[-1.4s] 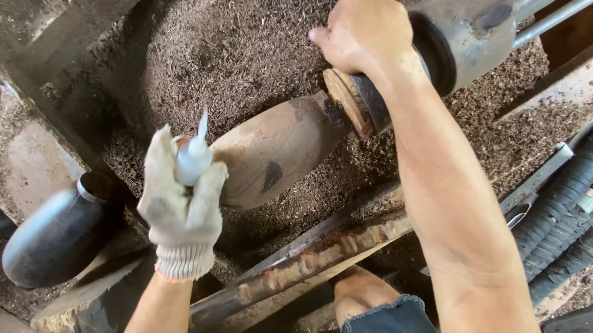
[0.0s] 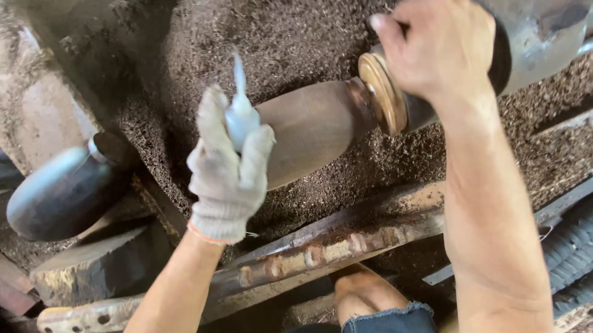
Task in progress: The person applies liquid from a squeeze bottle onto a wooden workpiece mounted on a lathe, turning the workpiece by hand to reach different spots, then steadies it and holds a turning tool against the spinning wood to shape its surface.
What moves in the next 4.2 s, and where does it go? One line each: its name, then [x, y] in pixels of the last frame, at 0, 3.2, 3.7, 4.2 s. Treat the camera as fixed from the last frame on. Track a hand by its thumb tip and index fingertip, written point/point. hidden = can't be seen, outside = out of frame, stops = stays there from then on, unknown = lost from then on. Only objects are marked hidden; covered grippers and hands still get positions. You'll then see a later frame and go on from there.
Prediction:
white plastic squeeze bottle: [241, 120] outside stops
light brown wooden vase workpiece: [310, 130] [309, 294] outside outside
turning chisel with taped handle: hidden outside outside [462, 301]
left hand: [263, 124]/[245, 106] [318, 203]/[283, 152] unknown
right hand: [378, 24]/[393, 31] outside outside [432, 315]/[459, 312]

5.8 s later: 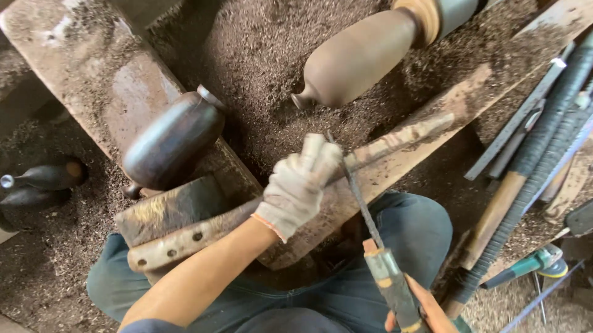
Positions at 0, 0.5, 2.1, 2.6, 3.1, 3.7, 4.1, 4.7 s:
turning chisel with taped handle: [382, 264] [379, 262] [371, 225] [386, 251] [386, 246] stops
wooden tool rest bar with holes: [287, 190] [299, 172] [304, 177] [301, 180] [307, 179] [305, 180] [302, 178] [295, 184]
left hand: [315, 178]/[327, 152] [335, 174]/[341, 150] [341, 176]/[337, 160] stops
right hand: [398, 315]/[403, 274] [409, 315]/[407, 289] unknown

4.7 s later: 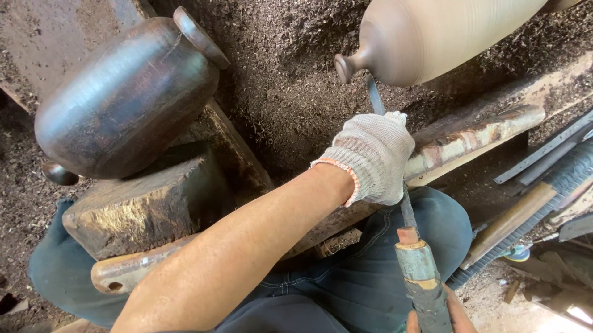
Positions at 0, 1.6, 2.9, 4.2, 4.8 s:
turning chisel with taped handle: [415, 259] [412, 254] [411, 256] [397, 261] [394, 260]
wooden tool rest bar with holes: [334, 191] [348, 191] [342, 189] [336, 192] [338, 193]
right hand: [415, 310]/[434, 279] [437, 282]/[411, 266] [437, 284]/[411, 260] [413, 309]/[405, 275] outside/[413, 280]

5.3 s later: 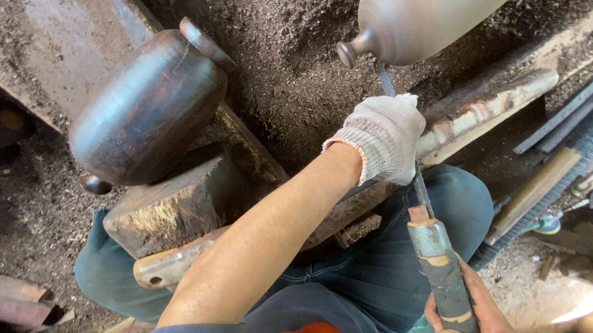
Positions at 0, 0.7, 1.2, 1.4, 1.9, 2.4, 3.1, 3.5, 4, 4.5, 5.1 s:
turning chisel with taped handle: [428, 238] [434, 227] [435, 238] [442, 240] [446, 212] [434, 218] [425, 220] [438, 216] [439, 216] [426, 223] [414, 246]
wooden tool rest bar with holes: [357, 176] [363, 168] [348, 161] [354, 170] [333, 178] [331, 176] [336, 177] [325, 176] [326, 176] [335, 176] [349, 173]
left hand: [402, 168]/[398, 141] [396, 173]/[389, 142] [419, 160]/[390, 129] [426, 164]/[417, 114] [419, 149]/[406, 135] [415, 153]/[410, 134] [415, 156]/[413, 135] [413, 155]/[403, 134] [416, 152]/[406, 134] [416, 159]/[411, 138] [368, 55]/[354, 4]
right hand: [471, 265]/[432, 250] [461, 300]/[443, 245] [455, 285]/[455, 247] [468, 290]/[471, 245] [470, 288]/[463, 224] [446, 297]/[450, 230] [428, 296]/[441, 235] [456, 295]/[457, 226] [458, 295]/[459, 225] [429, 298]/[442, 237] [425, 286]/[441, 254]

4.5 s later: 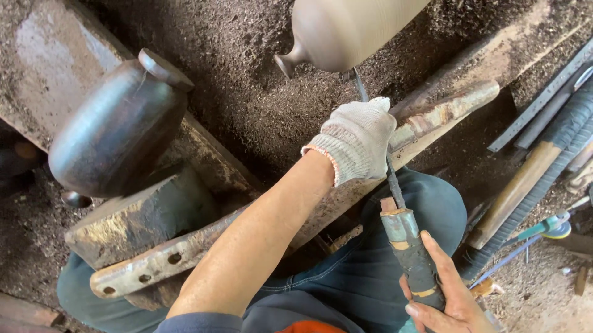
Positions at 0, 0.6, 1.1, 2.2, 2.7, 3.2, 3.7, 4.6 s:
turning chisel with taped handle: [399, 226] [412, 253] [412, 246] [445, 193] [439, 186] [438, 187] [434, 189] [429, 194]
wooden tool rest bar with holes: [301, 183] [315, 180] [315, 180] [292, 176] [295, 174] [296, 173] [295, 174] [293, 178]
left hand: [378, 162]/[373, 142] [309, 69]/[289, 26] [303, 100]/[289, 54] [360, 132]/[355, 112] [368, 138]/[355, 118] [366, 133]/[355, 115] [367, 137]/[355, 112] [370, 140]/[357, 107]
right hand: [411, 305]/[426, 241] [425, 295]/[439, 261] [424, 289]/[442, 252] [499, 240]/[483, 195] [486, 241]/[470, 190] [486, 242]/[472, 191] [480, 242]/[469, 189] [473, 253]/[463, 194]

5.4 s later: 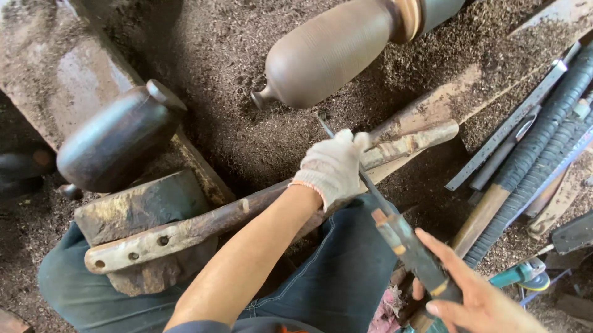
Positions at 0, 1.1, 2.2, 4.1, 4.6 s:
light brown wooden vase workpiece: [326, 54] [326, 54] [326, 54] [347, 61] [324, 52]
turning chisel with taped handle: [395, 231] [372, 235] [374, 237] outside [422, 234]
wooden tool rest bar with holes: [278, 197] [287, 194] [283, 195] [279, 183] [264, 190]
left hand: [355, 168]/[363, 146] [349, 179]/[347, 162] [349, 181]/[345, 163] [331, 116]/[302, 52] [353, 168]/[349, 141]
right hand: [431, 308]/[428, 240] [388, 321]/[397, 253] [391, 322]/[397, 255] outside [449, 303]/[443, 234]

